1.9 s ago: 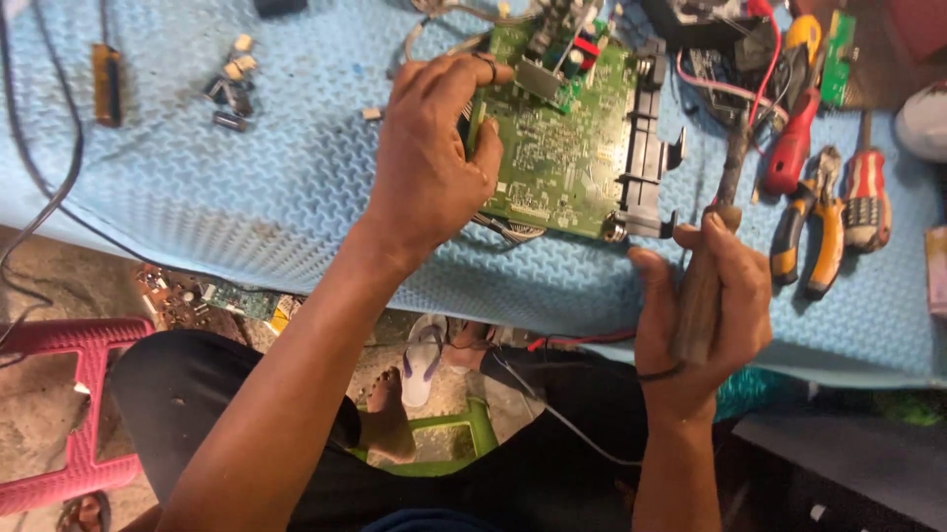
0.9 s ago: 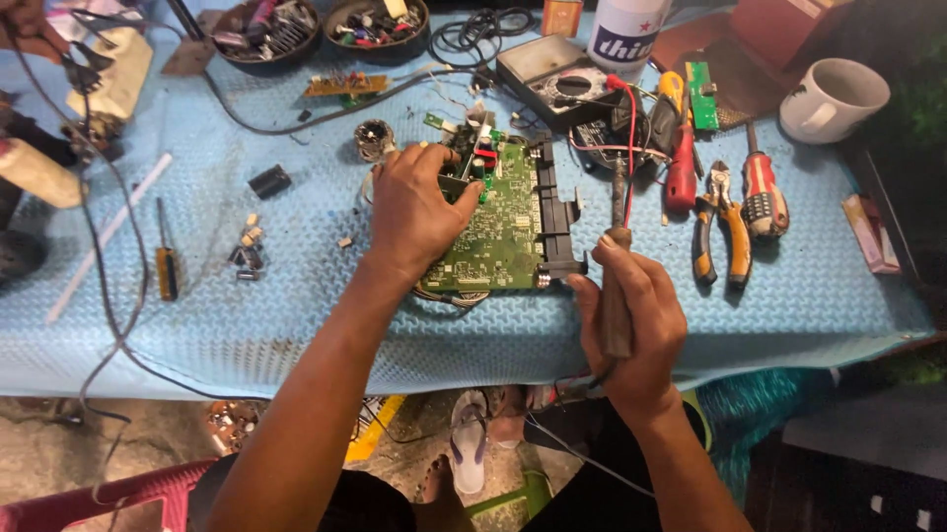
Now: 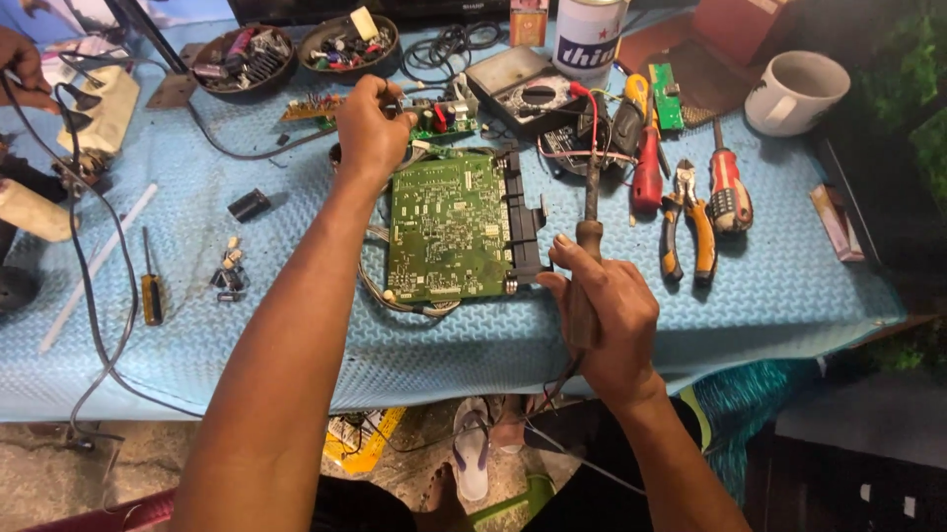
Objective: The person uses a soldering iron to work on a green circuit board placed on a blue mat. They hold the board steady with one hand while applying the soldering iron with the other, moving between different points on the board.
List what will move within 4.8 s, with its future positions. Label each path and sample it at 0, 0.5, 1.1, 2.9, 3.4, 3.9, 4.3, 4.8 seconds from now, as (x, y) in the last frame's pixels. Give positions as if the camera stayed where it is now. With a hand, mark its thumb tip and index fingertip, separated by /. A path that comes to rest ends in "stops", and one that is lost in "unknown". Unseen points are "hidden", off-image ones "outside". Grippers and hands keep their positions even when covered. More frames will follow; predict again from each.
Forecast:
large green circuit board: (453, 226) (450, 225) (465, 224) (458, 260) (458, 260) (452, 272) (454, 278) (441, 272)
soldering iron with wooden handle: (589, 239) (575, 238) (631, 208) (640, 241) (617, 243) (616, 246) (609, 263) (616, 251)
left hand: (414, 113)/(401, 96) (411, 169)/(414, 146) (398, 178)/(402, 157) unknown
right hand: (539, 280)/(557, 248) (524, 284)/(546, 243) (579, 246)/(606, 196) (623, 265)/(618, 219) (628, 262)/(623, 214) (616, 255)/(627, 238) (613, 277)/(617, 256) (626, 271)/(627, 239)

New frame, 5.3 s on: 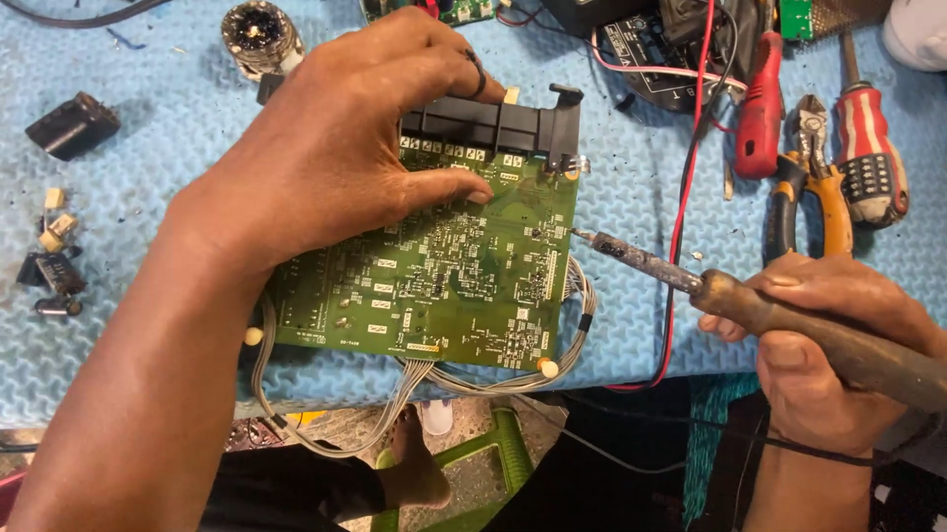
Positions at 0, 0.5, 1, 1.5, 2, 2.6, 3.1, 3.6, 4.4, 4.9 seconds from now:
soldering iron with wooden handle: (740, 303) (739, 318) (784, 296) (747, 330) (726, 335) (711, 334) (705, 333) stops
left hand: (486, 196)/(498, 94) (486, 197)/(489, 84) (481, 200)/(482, 88) (476, 198)/(476, 82) (476, 201)/(469, 93) (473, 199)/(466, 90) (473, 201)/(463, 94) (476, 203)/(465, 96) (473, 197)/(469, 91) (472, 197)/(468, 87)
right hand: (771, 325)/(771, 284) (747, 355)/(771, 305) (789, 344)/(838, 304) (759, 373)/(793, 324) (736, 359)/(755, 315) (726, 357)/(742, 309) (715, 368)/(741, 309) (715, 362)/(738, 314) (705, 361)/(731, 314) (711, 364)/(740, 315)

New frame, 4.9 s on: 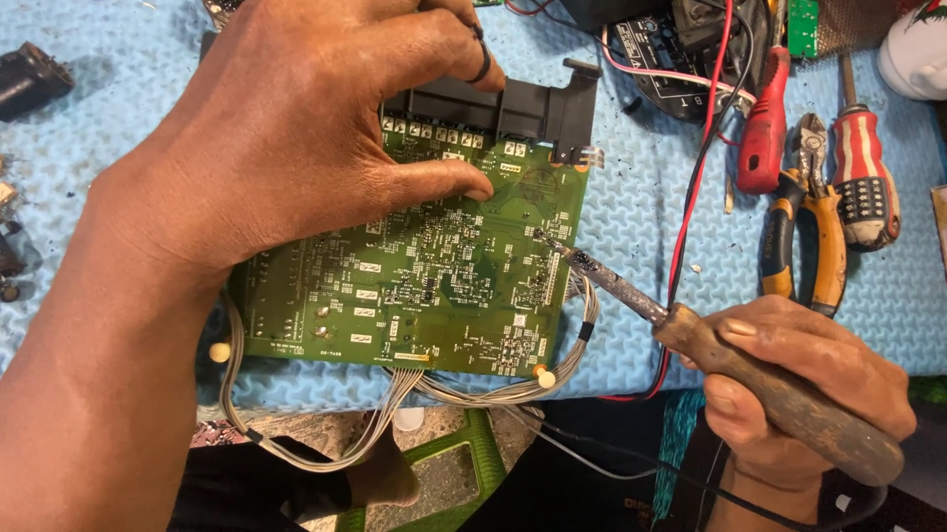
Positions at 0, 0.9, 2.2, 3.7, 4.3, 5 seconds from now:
left hand: (474, 192)/(481, 72) (474, 196)/(476, 77) (476, 189)/(481, 73) (476, 193)/(468, 83) (473, 192)/(467, 79) (472, 190)/(460, 79)
right hand: (709, 377)/(739, 328) (700, 374)/(731, 332) (690, 373)/(730, 331) (684, 373)/(720, 330) (680, 370)/(717, 330) (697, 379)/(730, 331)

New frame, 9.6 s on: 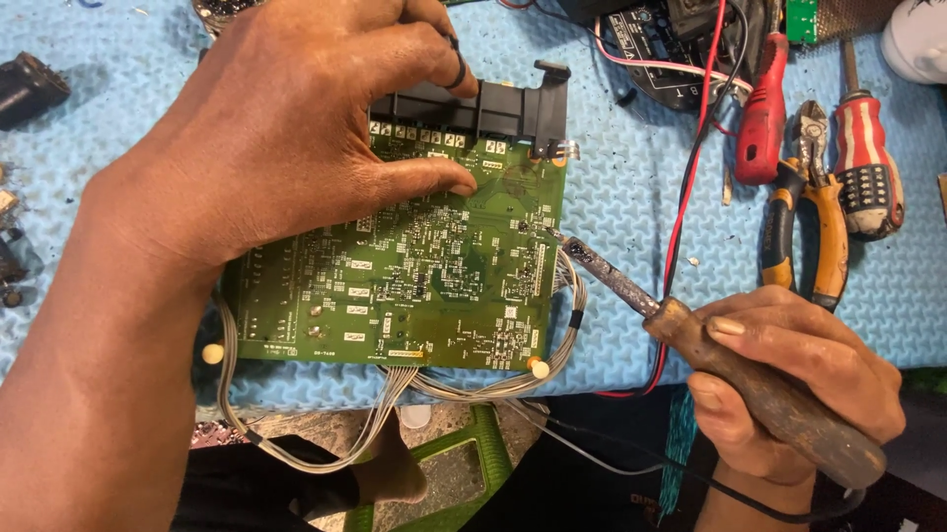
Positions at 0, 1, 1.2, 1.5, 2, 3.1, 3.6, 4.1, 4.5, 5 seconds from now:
soldering iron with wooden handle: (694, 337) (706, 332) (718, 330) (753, 319) (749, 307) (725, 304) (722, 304) stops
left hand: (462, 194)/(452, 87) (469, 191)/(468, 79) (478, 192)/(471, 79) stops
right hand: (698, 378)/(724, 323) (717, 373)/(744, 316) (732, 368)/(752, 313) (740, 364)/(783, 315) (794, 322)/(793, 272) (757, 324)/(758, 280) (753, 325)/(761, 278) (752, 324)/(758, 279) (750, 320)/(757, 280) (743, 321)/(754, 282)

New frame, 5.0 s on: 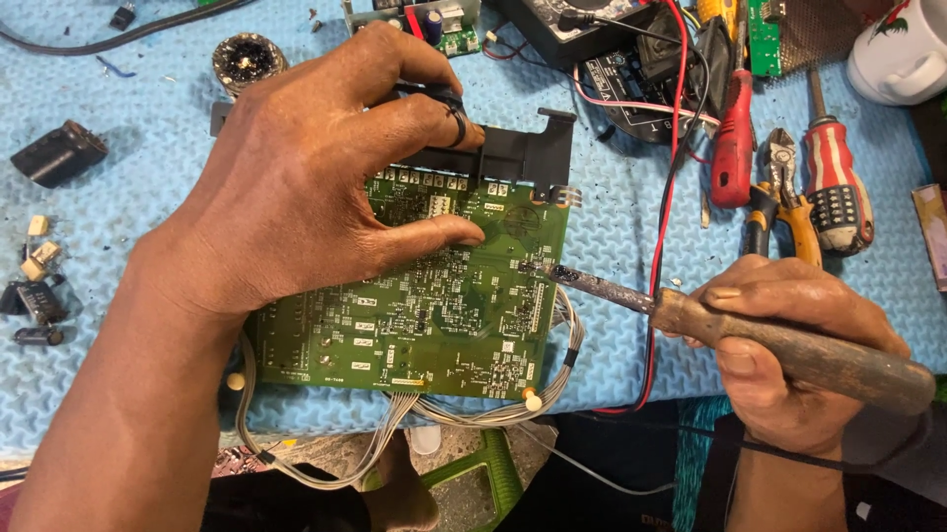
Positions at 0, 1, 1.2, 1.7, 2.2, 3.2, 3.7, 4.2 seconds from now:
soldering iron with wooden handle: (701, 322) (704, 321) (713, 323) (706, 321) (704, 322) (704, 323) (726, 321) (728, 326)
right hand: (726, 336)/(735, 298) (733, 336)/(737, 297) (748, 348)/(742, 299) (735, 342)/(743, 298) (736, 346)/(738, 300) (737, 340)/(739, 301) (764, 337)/(751, 294) (771, 332)/(758, 297)

